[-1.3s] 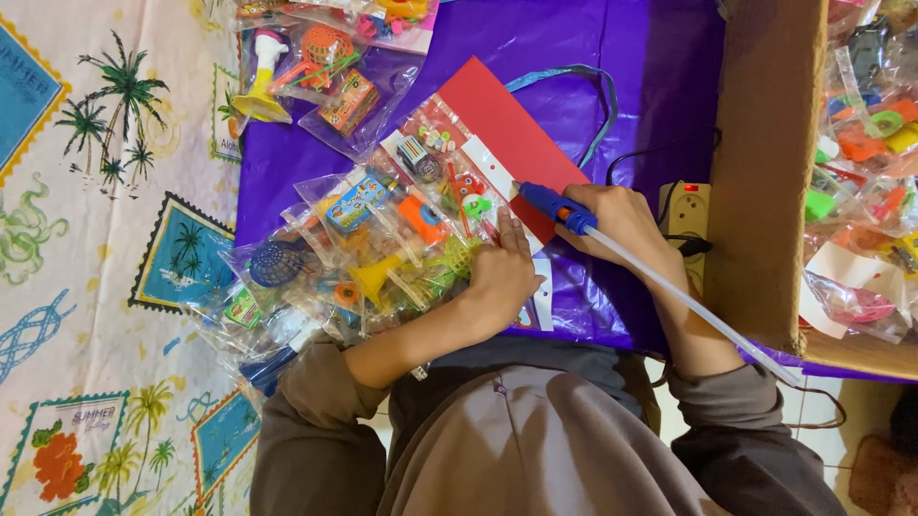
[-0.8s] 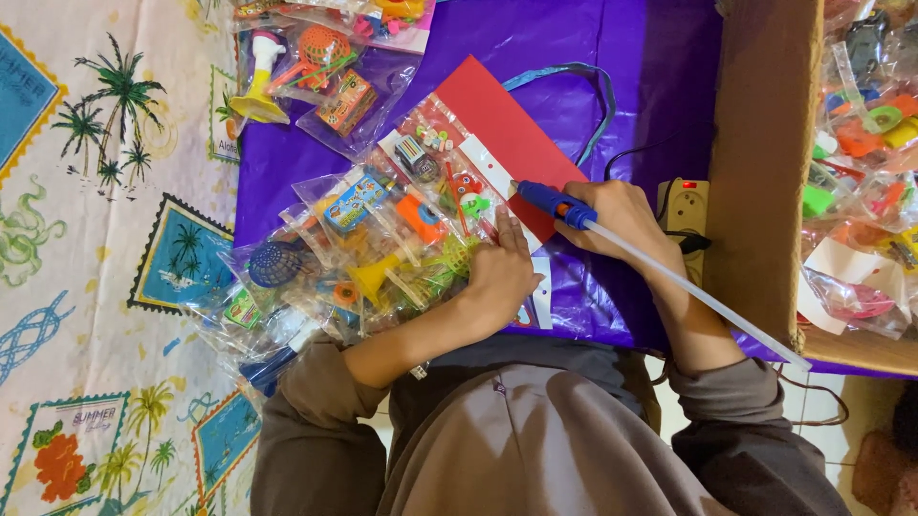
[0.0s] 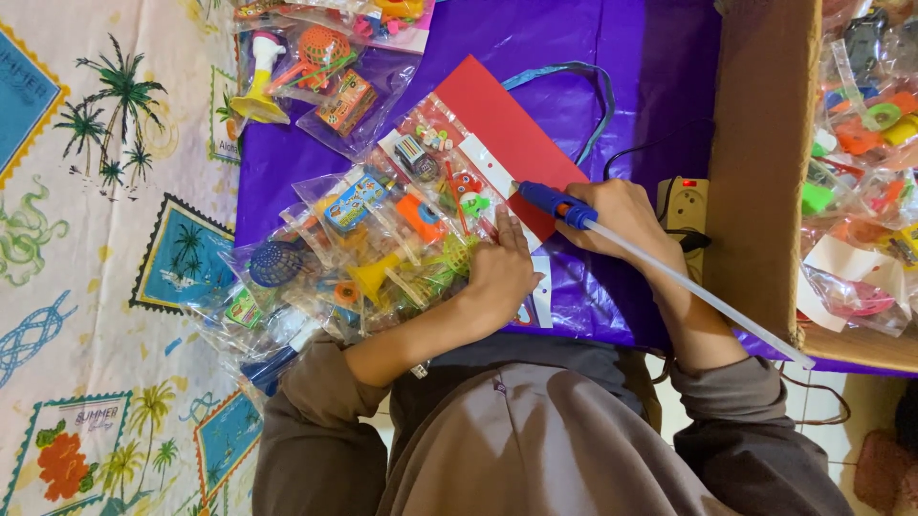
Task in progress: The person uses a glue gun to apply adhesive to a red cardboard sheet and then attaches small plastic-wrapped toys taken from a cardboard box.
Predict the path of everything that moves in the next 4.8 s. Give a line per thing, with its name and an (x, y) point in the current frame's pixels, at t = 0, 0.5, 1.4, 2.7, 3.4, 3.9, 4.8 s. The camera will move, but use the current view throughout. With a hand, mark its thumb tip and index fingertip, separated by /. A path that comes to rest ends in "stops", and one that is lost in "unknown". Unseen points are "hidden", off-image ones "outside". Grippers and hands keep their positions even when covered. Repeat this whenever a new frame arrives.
clear toy packet with white header: (532, 300) (532, 300) (532, 300) (493, 203) (486, 203) (483, 201) (478, 197)
left hand: (539, 277)/(514, 225) (538, 278)/(514, 227) (540, 277)/(514, 224) (506, 207)/(510, 203) (506, 214)/(503, 208) (503, 212)/(500, 203) (494, 206)/(503, 180)
right hand: (566, 224)/(577, 217) (565, 225)/(575, 216) (548, 214)/(573, 214) (556, 223)/(564, 214) (552, 214)/(559, 212) stops

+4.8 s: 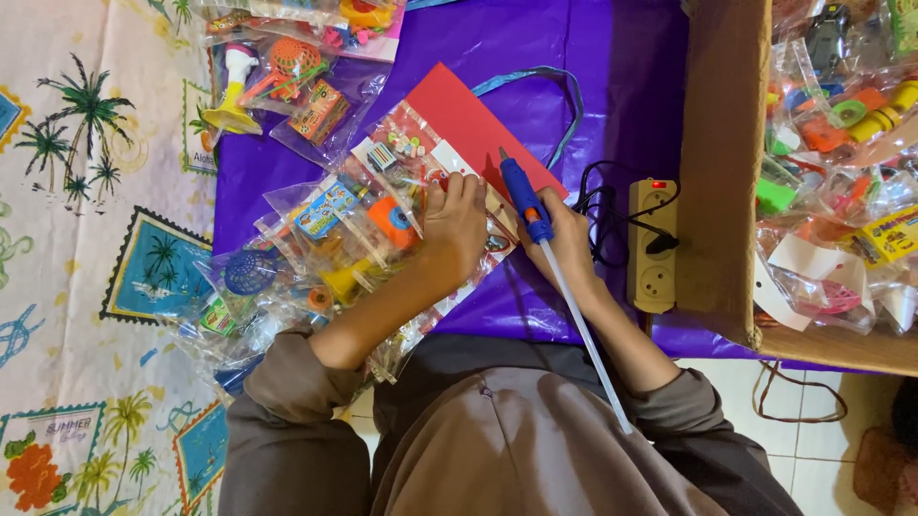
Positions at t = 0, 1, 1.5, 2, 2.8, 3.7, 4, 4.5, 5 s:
blue hot glue gun: (525, 198) (534, 196) (545, 193) (542, 191) (538, 191) (542, 188) (544, 191) (568, 190) (584, 222)
left hand: (469, 210)/(478, 184) (474, 218)/(479, 192) (476, 218)/(484, 191) (503, 239)/(492, 204) (498, 240)/(489, 205) (498, 239)/(490, 209) (513, 244)/(487, 208) (516, 245)/(494, 210) (509, 192)/(491, 217)
right hand: (522, 219)/(531, 212) (528, 219)/(537, 211) (528, 222)/(537, 210) (527, 221)/(536, 208) (531, 222)/(537, 208) (530, 215)/(536, 205) (528, 220)/(535, 208) (543, 216)/(545, 211) (565, 239)/(577, 241)

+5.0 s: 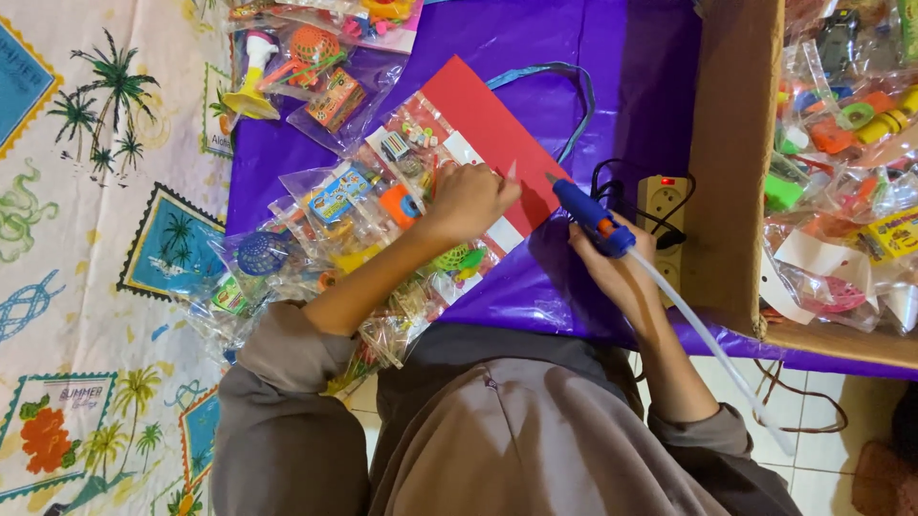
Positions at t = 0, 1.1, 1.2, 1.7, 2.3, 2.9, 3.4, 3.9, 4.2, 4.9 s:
blue hot glue gun: (590, 216) (545, 219) (545, 218) (544, 215) (541, 199) (602, 202) (588, 203) (583, 205) (587, 206) (592, 218)
left hand: (517, 183)/(498, 209) (502, 168)/(491, 197) (502, 172)/(491, 201) (504, 171)/(491, 202) (504, 174)/(495, 201) (526, 199)/(511, 201) (497, 214)/(503, 195) (485, 218)/(501, 194) (502, 223)/(509, 197) (516, 239)/(511, 201)
right hand: (571, 232)/(583, 235) (535, 239)/(555, 243) (535, 239)/(554, 243) (537, 234)/(558, 244) (528, 222)/(559, 230) (580, 216)/(605, 216) (569, 215)/(588, 219) (561, 217)/(572, 225) (563, 216)/(570, 226) (563, 227)/(573, 239)

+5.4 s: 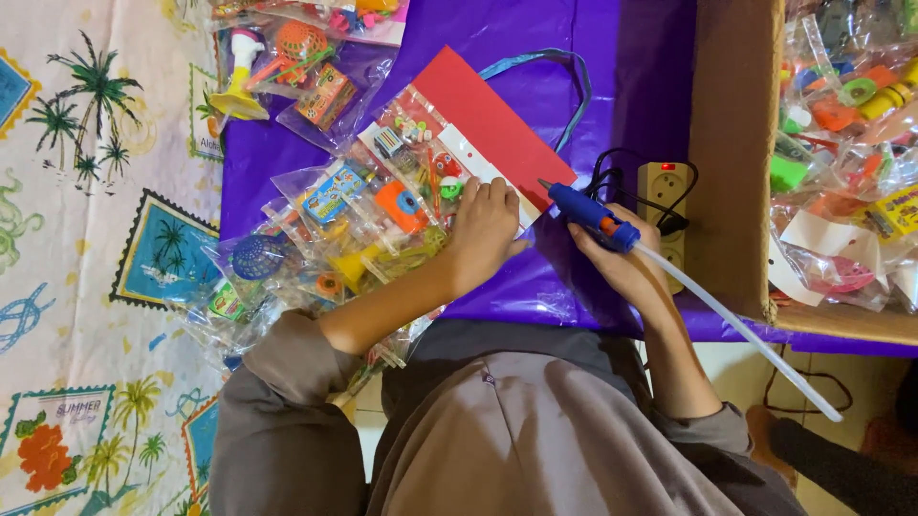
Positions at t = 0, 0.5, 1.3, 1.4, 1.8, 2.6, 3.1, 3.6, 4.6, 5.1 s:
blue hot glue gun: (591, 216) (591, 220) (561, 218) (561, 218) (559, 217) (559, 214) (560, 217) (563, 219) (580, 213) (600, 210)
left hand: (523, 243)/(510, 195) (525, 217)/(507, 199) (513, 177)/(504, 194) (513, 177)/(504, 195) (514, 176)/(504, 194) (514, 179)/(504, 196) (518, 176)/(506, 198) (514, 180)/(504, 200) (520, 183)/(506, 199) (525, 224)/(511, 196)
right hand: (572, 233)/(586, 236) (573, 234)/(584, 239) (547, 232)/(566, 233) (547, 231)/(566, 232) (547, 234)/(567, 234) (550, 231)/(571, 238) (550, 235)/(572, 243) (550, 237)/(570, 242) (570, 233)/(586, 222) (584, 219)/(605, 231)

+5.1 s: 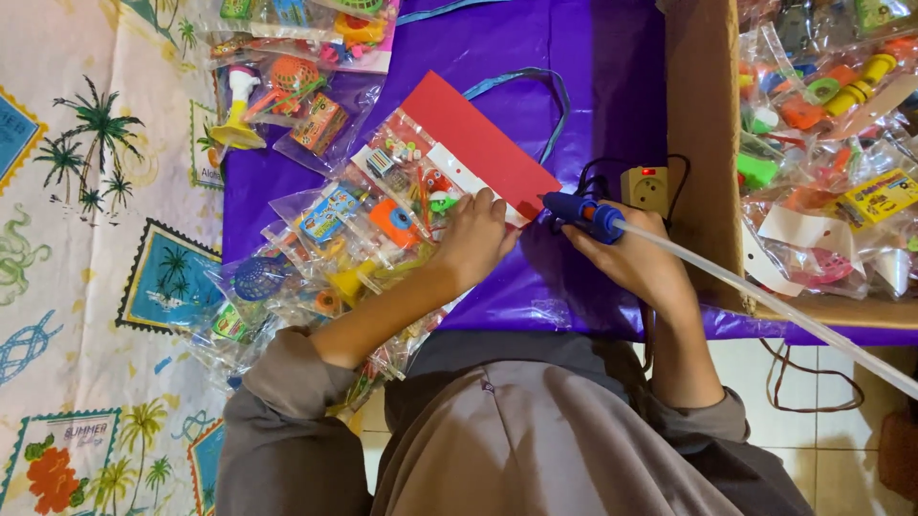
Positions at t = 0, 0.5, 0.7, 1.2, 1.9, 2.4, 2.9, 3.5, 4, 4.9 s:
blue hot glue gun: (582, 215) (575, 225) (577, 226) (575, 228) (571, 235) (549, 232) (549, 231) (550, 233) stops
left hand: (515, 234)/(499, 208) (512, 248)/(499, 202) (510, 244)/(499, 201) (511, 239)/(502, 219) (504, 213)/(496, 213) stops
right hand: (567, 224)/(588, 235) (562, 239)/(582, 245) (564, 241)/(579, 244) (563, 243)/(574, 241) (559, 253)/(570, 252) (535, 244)/(562, 252) (535, 248)/(561, 251) (541, 247)/(560, 252) (543, 248)/(564, 253) (548, 253)/(570, 257)

